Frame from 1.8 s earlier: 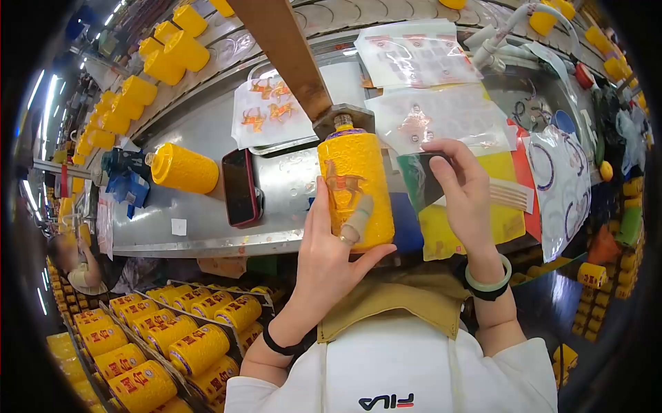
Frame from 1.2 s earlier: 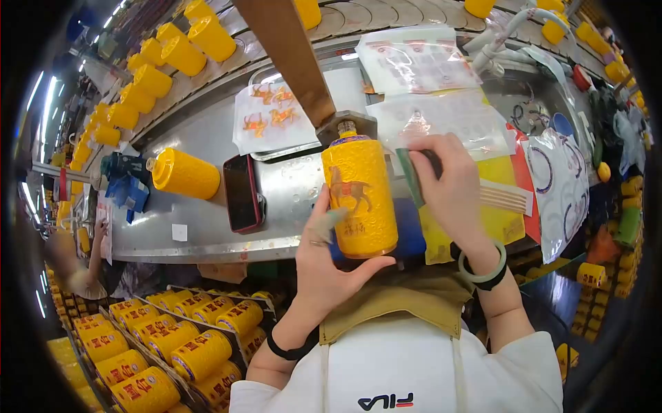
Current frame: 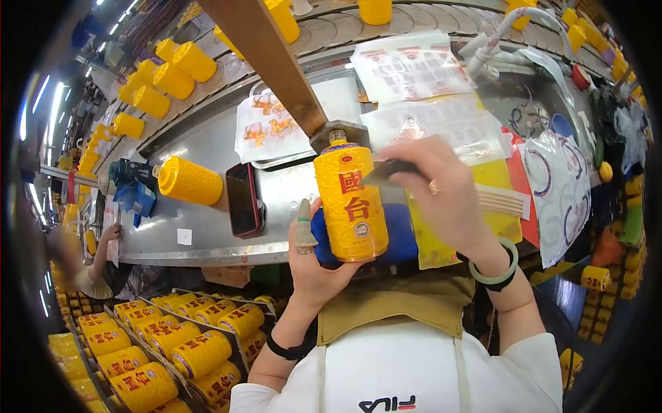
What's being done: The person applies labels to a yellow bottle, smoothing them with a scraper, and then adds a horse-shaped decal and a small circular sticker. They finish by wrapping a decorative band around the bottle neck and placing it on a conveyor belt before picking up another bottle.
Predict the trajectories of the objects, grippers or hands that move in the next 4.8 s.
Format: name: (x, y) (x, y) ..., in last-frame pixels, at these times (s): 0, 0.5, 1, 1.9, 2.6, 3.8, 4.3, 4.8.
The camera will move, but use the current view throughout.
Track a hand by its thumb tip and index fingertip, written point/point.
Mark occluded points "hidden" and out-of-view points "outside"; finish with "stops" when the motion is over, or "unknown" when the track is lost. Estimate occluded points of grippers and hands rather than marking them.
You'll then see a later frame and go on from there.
yellow bottle with red characters and horse decal: (351, 201) (351, 204) (350, 201) (350, 200) (346, 202) (350, 200) (375, 224) (530, 257)
green and black scraper: (387, 172) (346, 166) (406, 173) (387, 233) (434, 220) (389, 162) (451, 127) (569, 255)
left hand: (367, 252)/(318, 204) (363, 253)/(311, 202) (356, 251)/(317, 204) (345, 258)/(338, 244) (330, 227)/(314, 183) (321, 217)/(307, 188) (366, 213)/(371, 199) (492, 277)/(509, 196)
right hand: (403, 175)/(394, 154) (358, 157)/(348, 136) (409, 166)/(410, 146) (394, 223)/(399, 203) (447, 211)/(446, 196) (401, 168)/(394, 152) (417, 127)/(419, 119) (564, 259)/(564, 245)

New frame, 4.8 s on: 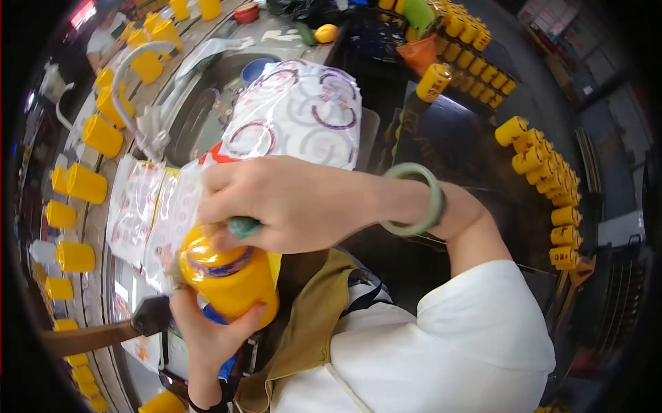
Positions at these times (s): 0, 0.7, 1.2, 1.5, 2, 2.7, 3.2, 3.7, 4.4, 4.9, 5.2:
yellow bottle with red characters and horse decal: (230, 274) (455, 99) (454, 92) (449, 100) hidden hidden hidden hidden hidden (445, 102) (445, 102)
plain yellow bottle: (163, 404) (163, 404) (163, 404) (163, 404) (163, 404) outside (162, 412) outside (196, 352) (193, 338) (190, 341)
green and black scraper: (243, 225) hidden hidden hidden hidden hidden hidden hidden hidden (204, 348) (208, 346)
left hand: (246, 308)/(186, 255) (197, 262)/(181, 241) (197, 271)/(182, 255) (186, 311)/(169, 296) outside outside (150, 410)/outside outside (166, 372)/(164, 355) (166, 347)/(171, 335) (174, 345)/(166, 341)
right hand: (232, 247)/(226, 232) (468, 100)/(467, 96) (463, 82)/(471, 83) (449, 68)/(450, 64) (279, 110)/(270, 103) (167, 292)/(164, 292) (194, 284)/(190, 287) (196, 291)/(192, 293) (237, 383)/(166, 352) (219, 368)/(161, 330) (223, 363)/(164, 323)

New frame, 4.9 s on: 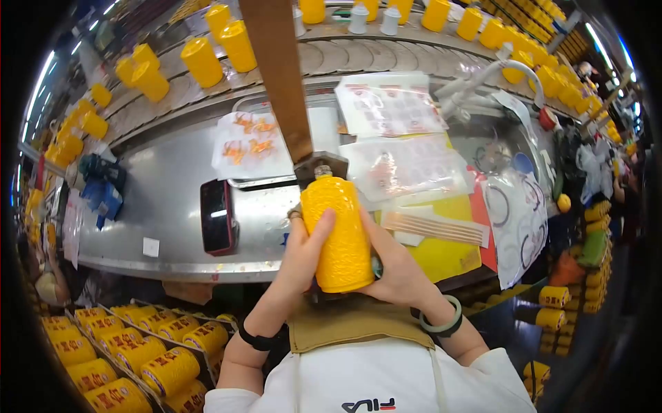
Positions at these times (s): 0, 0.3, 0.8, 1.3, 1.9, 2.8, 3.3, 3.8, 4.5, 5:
green and black scraper: (376, 266) (368, 265) (434, 183) (353, 128) (375, 103) hidden hidden hidden hidden hidden
translucent white cover sheet: (390, 104) (390, 104) (390, 104) (390, 104) (392, 102) (407, 85) (475, 103) (582, 272) (546, 228) (541, 222)
left hand: (330, 214)/(326, 206) (332, 220)/(313, 200) (344, 233)/(316, 204) (144, 224)/(141, 218) (130, 230)/(134, 223) (106, 241)/(111, 234) (108, 247)/(112, 241) (119, 209)/(117, 200) (133, 193)/(138, 188) (129, 209)/(135, 201)
right hand: (345, 284)/(364, 210) (344, 282)/(362, 206) (416, 187)/(417, 177) (350, 137)/(356, 127) (372, 106)/(382, 107) (408, 117)/(417, 108) (484, 124)/(484, 107) (569, 284)/(577, 283) (526, 209)/(527, 205) (497, 196)/(495, 173)

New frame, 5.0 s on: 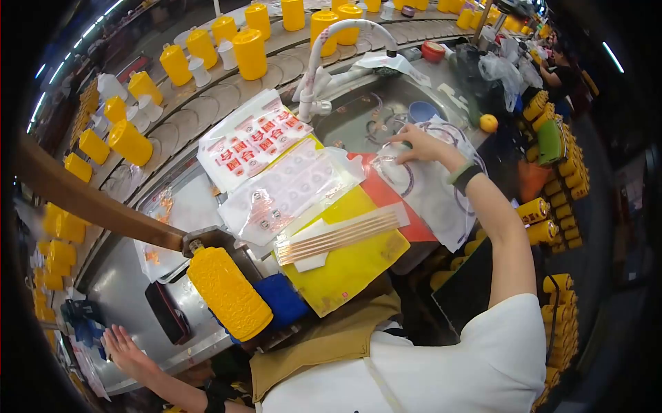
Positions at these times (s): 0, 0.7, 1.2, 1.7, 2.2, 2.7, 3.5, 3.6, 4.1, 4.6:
green and black scraper: hidden hidden hidden (290, 212) (211, 234) (213, 221) (218, 213) (221, 215) (222, 259) (221, 261)
translucent white cover sheet: (432, 184) (285, 194) stops
purple patterned decorative band: hidden hidden (357, 135) (265, 222) (193, 239) (198, 244) (206, 238) (211, 240) (194, 252) (197, 252)
left hand: (103, 338)/(105, 329) (143, 312)/(135, 302) (221, 285)/(193, 267) (231, 289)/(189, 268) (225, 289)/(196, 264) (223, 284)/(175, 267) (224, 280)/(188, 260) (222, 283)/(187, 261) (224, 281)/(180, 260) (222, 279)/(187, 261)
right hand: (400, 163)/(387, 141) (372, 127)/(372, 126) (359, 118)/(359, 116) (267, 181)/(264, 195) (200, 249)/(181, 222) (198, 230)/(186, 212) (214, 227)/(192, 212) (217, 230)/(197, 213) (212, 266)/(197, 254) (208, 268)/(199, 254)

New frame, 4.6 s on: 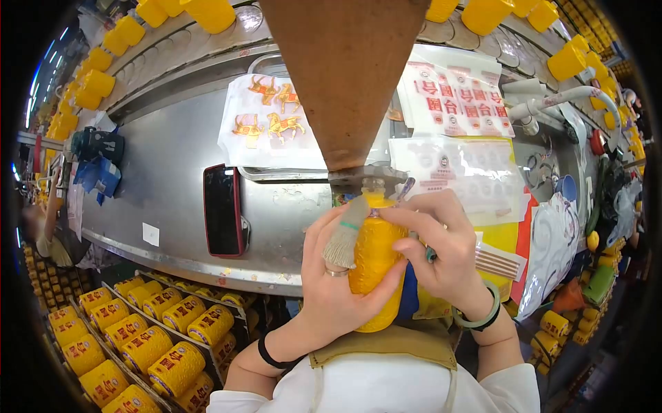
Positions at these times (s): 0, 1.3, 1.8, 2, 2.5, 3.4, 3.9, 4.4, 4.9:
green and black scraper: (429, 253) (444, 244) (439, 248) (454, 229) (446, 216) (440, 241) (438, 248) (439, 248) (453, 245)
left hand: (393, 262)/(366, 214) (379, 271)/(355, 212) (393, 272)/(374, 216) (391, 272)/(370, 216) (390, 272)/(365, 216) (385, 272)/(364, 217) (376, 273)/(353, 212) (391, 272)/(366, 214) (378, 274)/(348, 210)
right hand: (391, 241)/(392, 215) (407, 229)/(403, 211) (399, 232)/(397, 210) (419, 210)/(425, 201) (417, 194)/(416, 198) (421, 197)/(423, 202) (400, 231)/(396, 215) (401, 230)/(394, 213) (410, 228)/(409, 212)

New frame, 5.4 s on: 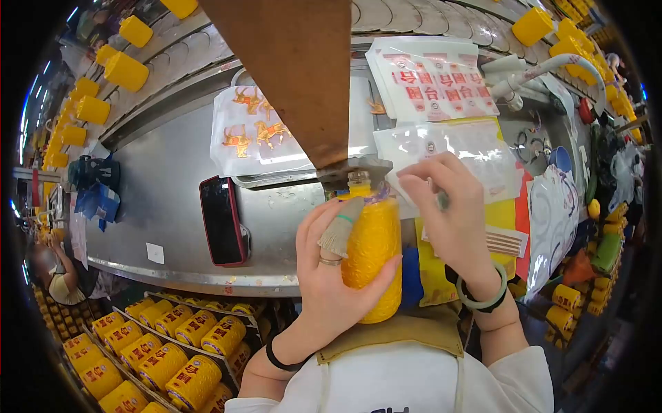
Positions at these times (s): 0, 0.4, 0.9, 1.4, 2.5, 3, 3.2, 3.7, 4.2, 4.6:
green and black scraper: (442, 199) (429, 194) (421, 232) (448, 217) (446, 222) (451, 225) (435, 239) (425, 238) stops
purple patterned decorative band: (378, 197) (382, 193) (364, 203) (367, 200) (368, 202) (365, 203) (361, 202) stops
left hand: (390, 258)/(360, 209) (388, 257)/(358, 211) (382, 260)/(346, 207) (373, 268)/(335, 202) (381, 268)/(345, 205) (370, 268)/(332, 202) (368, 265)/(334, 205) (371, 265)/(345, 208) (372, 265)/(349, 209) (367, 262)/(336, 206)
right hand: (403, 188)/(409, 179) (398, 178)/(404, 182) (384, 221)/(373, 201) (406, 204)/(402, 194) (404, 213)/(400, 199) (406, 216)/(401, 195) (397, 231)/(390, 201) (386, 232)/(377, 202) stops

